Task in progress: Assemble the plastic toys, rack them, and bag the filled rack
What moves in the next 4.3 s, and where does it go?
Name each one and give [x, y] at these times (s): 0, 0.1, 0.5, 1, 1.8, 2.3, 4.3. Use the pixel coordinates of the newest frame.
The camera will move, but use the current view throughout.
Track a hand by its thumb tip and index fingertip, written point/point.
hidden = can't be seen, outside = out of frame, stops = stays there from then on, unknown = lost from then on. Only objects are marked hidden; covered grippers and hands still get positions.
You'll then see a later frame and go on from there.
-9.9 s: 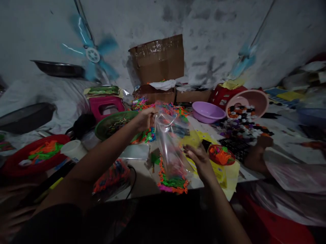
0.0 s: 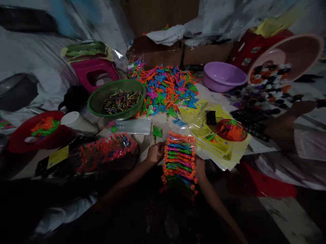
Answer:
rack of colorful plastic toys: hidden [180, 164] [180, 165] [180, 165] [180, 164] [179, 162] [188, 169]
clear plastic bag: hidden [185, 138] [184, 140] [183, 143] [182, 140] [178, 145] [189, 159]

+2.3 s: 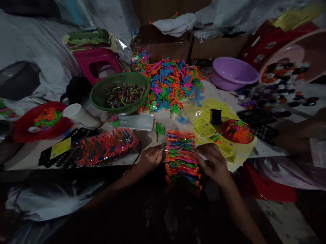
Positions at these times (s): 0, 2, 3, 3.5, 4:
rack of colorful plastic toys: [182, 161] [189, 168] [190, 148] [212, 127] [196, 118]
clear plastic bag: [182, 144] [191, 158] [191, 145] [210, 128] [197, 120]
left hand: [160, 153]/[164, 150] [169, 166]/[167, 166] [167, 138]/[167, 143] [186, 84]/[179, 93] [173, 98]/[171, 100]
right hand: [195, 157]/[192, 152] [197, 179]/[194, 179] [221, 156]/[222, 164] [312, 99]/[294, 121] [250, 111]/[245, 119]

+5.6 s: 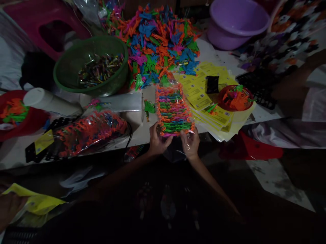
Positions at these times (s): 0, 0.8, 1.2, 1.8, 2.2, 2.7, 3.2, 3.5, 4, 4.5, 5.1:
left hand: [172, 136]/[157, 121] [168, 125]/[164, 118] [157, 141]/[157, 132] [160, 147]/[161, 146] [154, 143]/[155, 134] [155, 150]/[158, 141] [164, 148]/[159, 138] [168, 146]/[170, 136] [174, 136]/[170, 130] [172, 135]/[168, 131] [170, 135]/[167, 129]
right hand: [181, 133]/[188, 122] [181, 128]/[185, 121] [190, 141]/[189, 132] [171, 156]/[165, 150] [159, 136]/[165, 127] [164, 136]/[166, 128] [177, 148]/[175, 141] [181, 143]/[180, 139] [184, 129]/[186, 123] [185, 131]/[186, 123] [182, 127]/[185, 118]

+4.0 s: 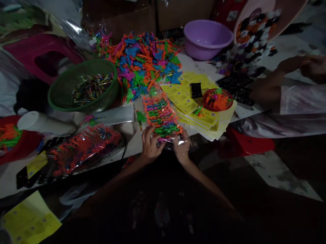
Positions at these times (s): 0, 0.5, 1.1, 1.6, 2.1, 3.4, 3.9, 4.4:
left hand: [166, 141]/[161, 136] [164, 141]/[159, 137] [162, 140]/[158, 136] [165, 139]/[157, 134] [160, 143]/[147, 134] [160, 136]/[157, 137] [157, 150]/[159, 153] unknown

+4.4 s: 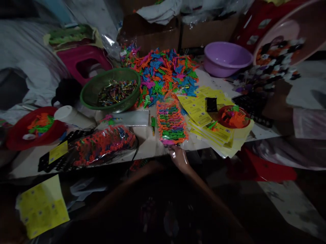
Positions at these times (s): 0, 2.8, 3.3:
right hand: [170, 151]/[166, 148] [186, 164]/[186, 163] [180, 153]/[180, 151]

